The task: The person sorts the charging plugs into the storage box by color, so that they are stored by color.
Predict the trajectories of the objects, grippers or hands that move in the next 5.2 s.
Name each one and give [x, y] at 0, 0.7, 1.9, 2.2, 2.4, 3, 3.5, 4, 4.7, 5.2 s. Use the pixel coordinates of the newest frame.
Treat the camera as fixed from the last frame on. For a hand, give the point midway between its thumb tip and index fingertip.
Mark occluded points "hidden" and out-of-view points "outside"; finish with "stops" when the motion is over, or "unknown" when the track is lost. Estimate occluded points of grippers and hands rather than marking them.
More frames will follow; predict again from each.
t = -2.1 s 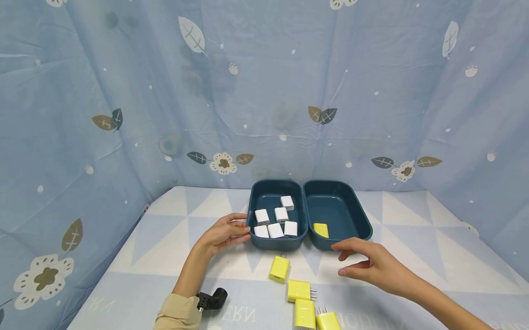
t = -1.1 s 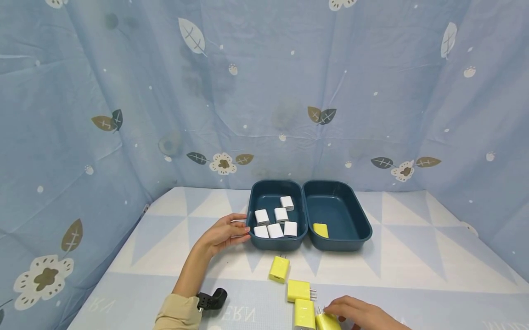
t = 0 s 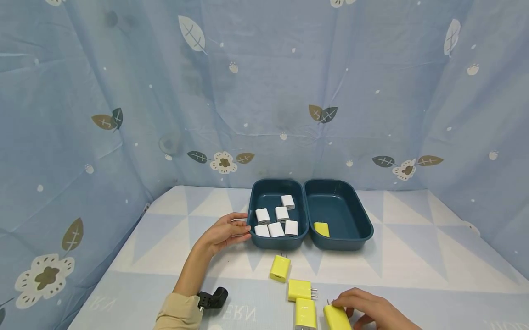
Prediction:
yellow charging plug: [337, 318] [354, 276] [352, 225] [347, 223] [343, 224] [338, 231] stops
right hand: [335, 321] [353, 275] [352, 224] [346, 223] [343, 224] [338, 226] [337, 226] [324, 251] [303, 292] [300, 316]

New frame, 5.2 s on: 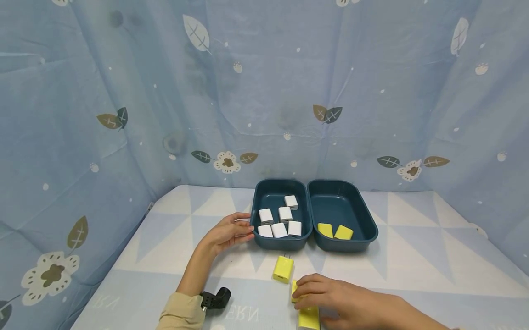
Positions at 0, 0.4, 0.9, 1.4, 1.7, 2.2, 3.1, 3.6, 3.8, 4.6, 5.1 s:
yellow charging plug: [309, 317] [308, 319] [312, 316] [322, 292] [327, 282] [328, 277] [350, 262] [365, 237] [367, 224] [362, 213] [359, 212]
right hand: [303, 318] [302, 322] [307, 318] [314, 294] [313, 282] [317, 278] [345, 262] [361, 240] [363, 226] [358, 213] [354, 214]

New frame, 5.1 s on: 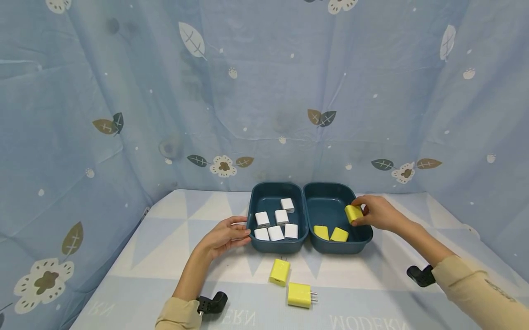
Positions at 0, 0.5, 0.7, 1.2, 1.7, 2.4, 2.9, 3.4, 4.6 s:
yellow charging plug: [354, 214] [351, 215] [348, 224] stops
yellow charging plug: [299, 295] [299, 295] [299, 295] [299, 295] [299, 295] [299, 295] [298, 293] [295, 291] [296, 275]
right hand: [349, 216] [348, 217] [349, 219] [347, 221] [332, 242] [303, 287] [290, 299] [287, 294] [288, 276]

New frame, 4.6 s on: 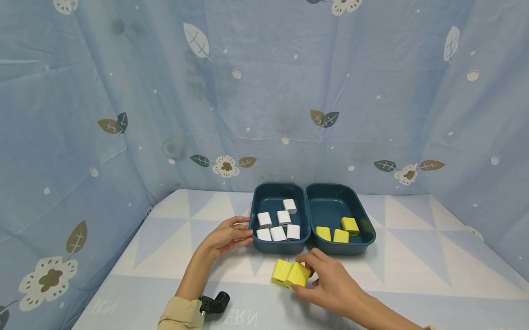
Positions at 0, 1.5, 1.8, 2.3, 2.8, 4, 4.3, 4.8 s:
yellow charging plug: [298, 276] [317, 257] [326, 251] [339, 236] [343, 222] [337, 216] [333, 219] [334, 221]
right hand: [291, 276] [314, 260] [324, 253] [338, 238] [343, 223] [335, 216] stops

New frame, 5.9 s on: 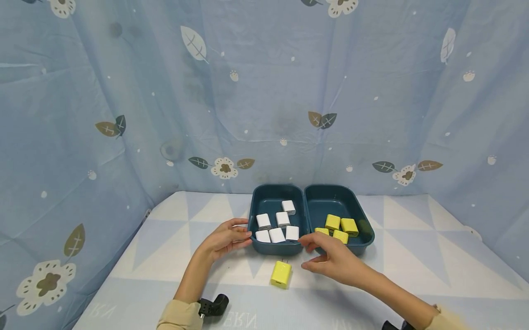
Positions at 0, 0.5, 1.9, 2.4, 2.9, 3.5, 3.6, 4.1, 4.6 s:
yellow charging plug: [281, 274] [281, 274] [290, 275] [310, 259] [324, 241] [326, 218] [325, 216] [322, 213] [320, 212]
right hand: [297, 255] [282, 275] [287, 278] [307, 262] [324, 243] [326, 219] [325, 217] [321, 214] [319, 213]

